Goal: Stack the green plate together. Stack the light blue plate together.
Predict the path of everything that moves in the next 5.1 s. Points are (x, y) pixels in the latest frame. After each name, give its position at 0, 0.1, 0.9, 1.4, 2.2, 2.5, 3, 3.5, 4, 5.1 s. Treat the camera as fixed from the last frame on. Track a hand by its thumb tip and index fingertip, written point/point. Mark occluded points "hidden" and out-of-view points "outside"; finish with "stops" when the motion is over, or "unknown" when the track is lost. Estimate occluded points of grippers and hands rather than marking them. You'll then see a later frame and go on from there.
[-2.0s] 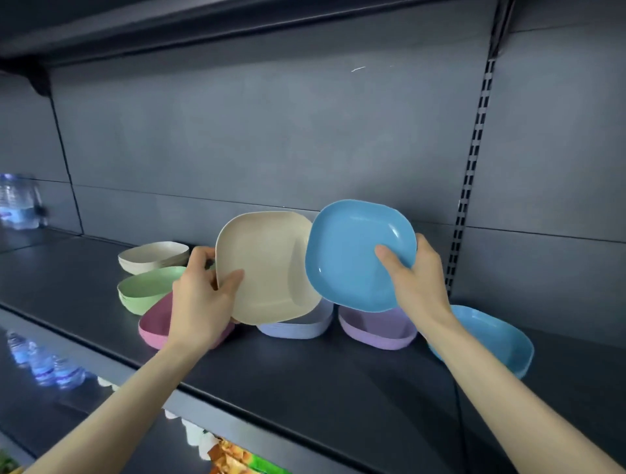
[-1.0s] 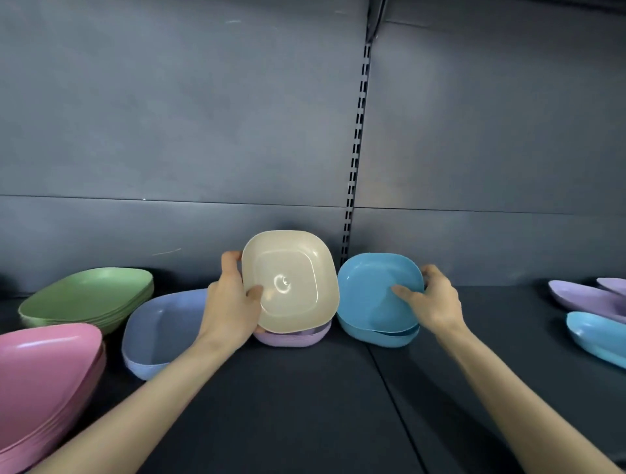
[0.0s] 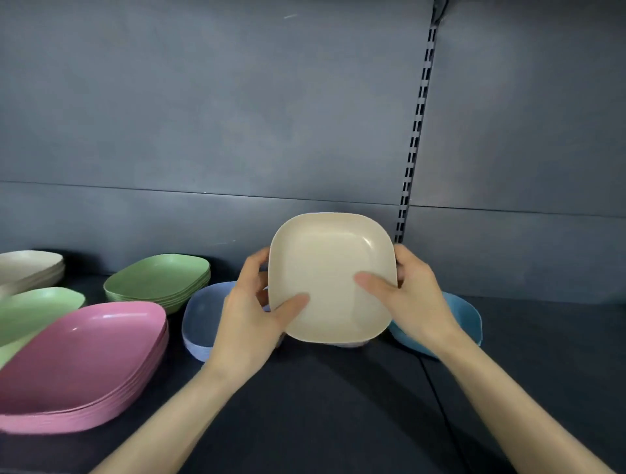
beige square plate: (333, 278) (294, 267) outside outside (8, 268) stops
left hand: (307, 297)/(284, 252) (267, 288)/(237, 238) outside outside (10, 215)/(38, 184) (28, 227)/(97, 182) (339, 306)/(382, 218) outside outside outside
right hand: (356, 274)/(367, 259) (322, 262)/(338, 237) (20, 248)/(53, 222) (35, 272)/(58, 260) (77, 216)/(103, 190) (145, 239)/(181, 203) (521, 358)/(567, 288) outside outside outside

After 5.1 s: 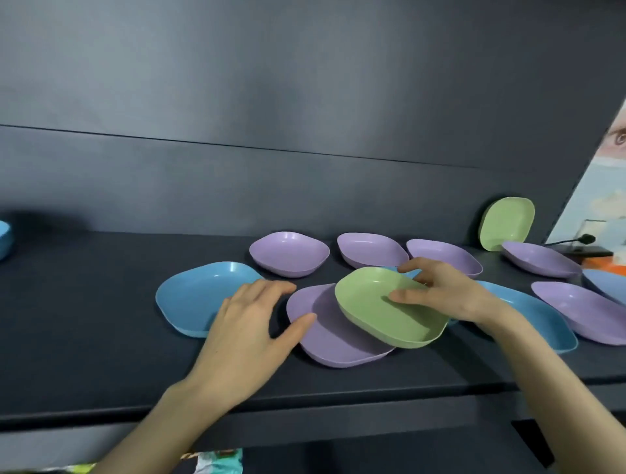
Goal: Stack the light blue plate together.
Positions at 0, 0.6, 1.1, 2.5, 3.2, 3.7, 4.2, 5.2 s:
green square plate: (389, 307) (397, 277) (411, 265) outside outside outside outside outside
purple square plate: (335, 327) (342, 324) (331, 309) outside outside outside outside outside
left hand: (317, 316)/(301, 283) (323, 317)/(279, 308) (300, 311)/(288, 316) outside outside outside outside outside
right hand: (387, 295)/(392, 271) (420, 266)/(422, 264) (442, 259)/(444, 251) outside outside outside outside outside

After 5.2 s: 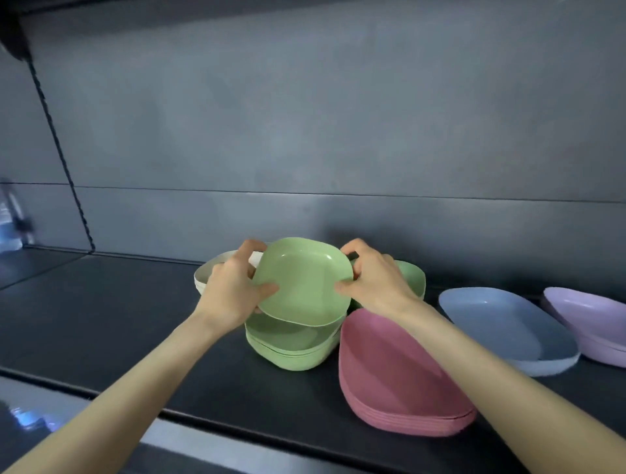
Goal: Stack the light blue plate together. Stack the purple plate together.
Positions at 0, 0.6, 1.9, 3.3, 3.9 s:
green square plate: (303, 281) (287, 316) hidden hidden hidden
left hand: (275, 282)/(270, 249) (270, 298)/(269, 294) outside outside outside
right hand: (340, 282)/(338, 258) (326, 309)/(330, 296) outside outside outside

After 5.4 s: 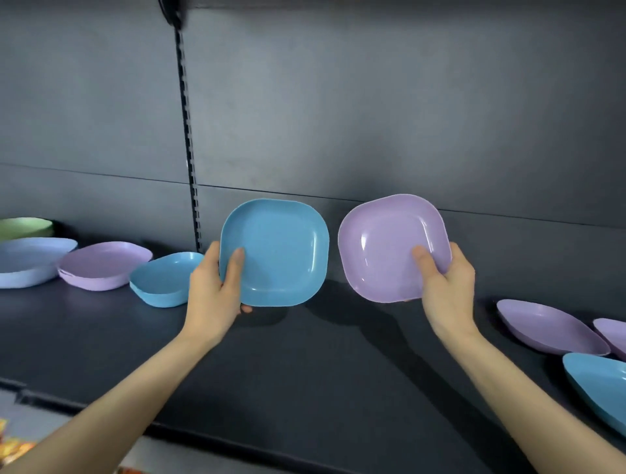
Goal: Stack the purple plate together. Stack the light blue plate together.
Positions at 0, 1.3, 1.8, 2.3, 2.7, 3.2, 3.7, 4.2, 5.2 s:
light blue square plate: (274, 252) (20, 226) (43, 221) (91, 235) (156, 252) (176, 263) (180, 272) stops
purple square plate: (394, 247) (103, 240) (96, 250) (22, 244) stops
left hand: (239, 246)/(243, 256) outside (18, 215)/(23, 219) (78, 225)/(75, 231) (137, 245)/(141, 241) (153, 256)/(156, 251) (159, 261)/(167, 246) (179, 217)/(195, 196) (538, 284)/(541, 235)
right hand: (419, 246)/(417, 253) (143, 238)/(146, 229) (139, 246)/(146, 253) (107, 224)/(121, 215) (178, 240)/(178, 230) (199, 253)/(203, 246) (203, 265)/(217, 253) (240, 232)/(257, 216) outside

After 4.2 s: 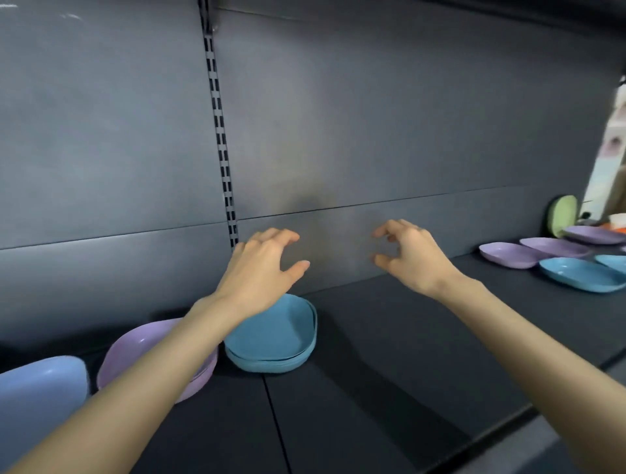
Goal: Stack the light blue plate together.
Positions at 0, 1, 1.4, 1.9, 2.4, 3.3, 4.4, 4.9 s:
purple square plate: (509, 255) (509, 255) (509, 255) (509, 255) (499, 256) (527, 229) (296, 348) (177, 339)
purple square plate: (556, 247) (556, 247) (556, 247) (556, 247) (540, 251) (554, 214) (293, 341) (178, 334)
left hand: (309, 257)/(299, 231) (578, 221)/(557, 194) (547, 229)/(527, 210) (527, 243)/(483, 230) (509, 258)/(480, 258) (526, 226)/(516, 224) (277, 368)/(259, 345) (138, 352)/(122, 331)
right hand: (370, 252)/(372, 233) (615, 220)/(609, 197) (574, 227)/(568, 211) (560, 240)/(553, 228) (545, 252)/(534, 236) (553, 211)/(548, 194) (304, 294)/(301, 300) (209, 304)/(208, 296)

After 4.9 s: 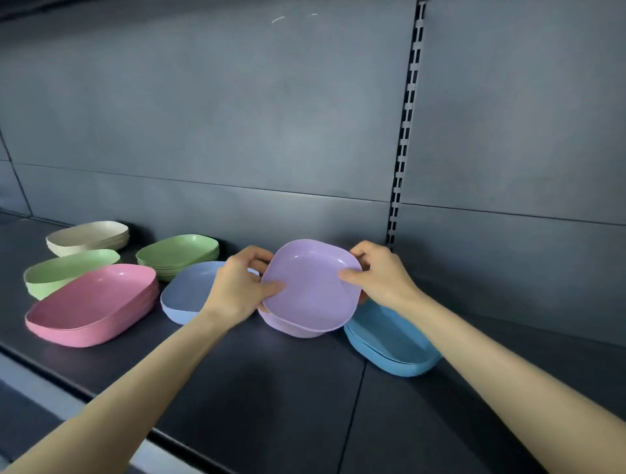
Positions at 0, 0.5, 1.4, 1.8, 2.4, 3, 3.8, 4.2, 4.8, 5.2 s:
left hand: (281, 283)/(277, 263) (276, 285)/(282, 268) (401, 242)/(414, 196) outside unknown
right hand: (344, 272)/(346, 264) (336, 286)/(336, 279) (487, 258)/(506, 223) outside unknown

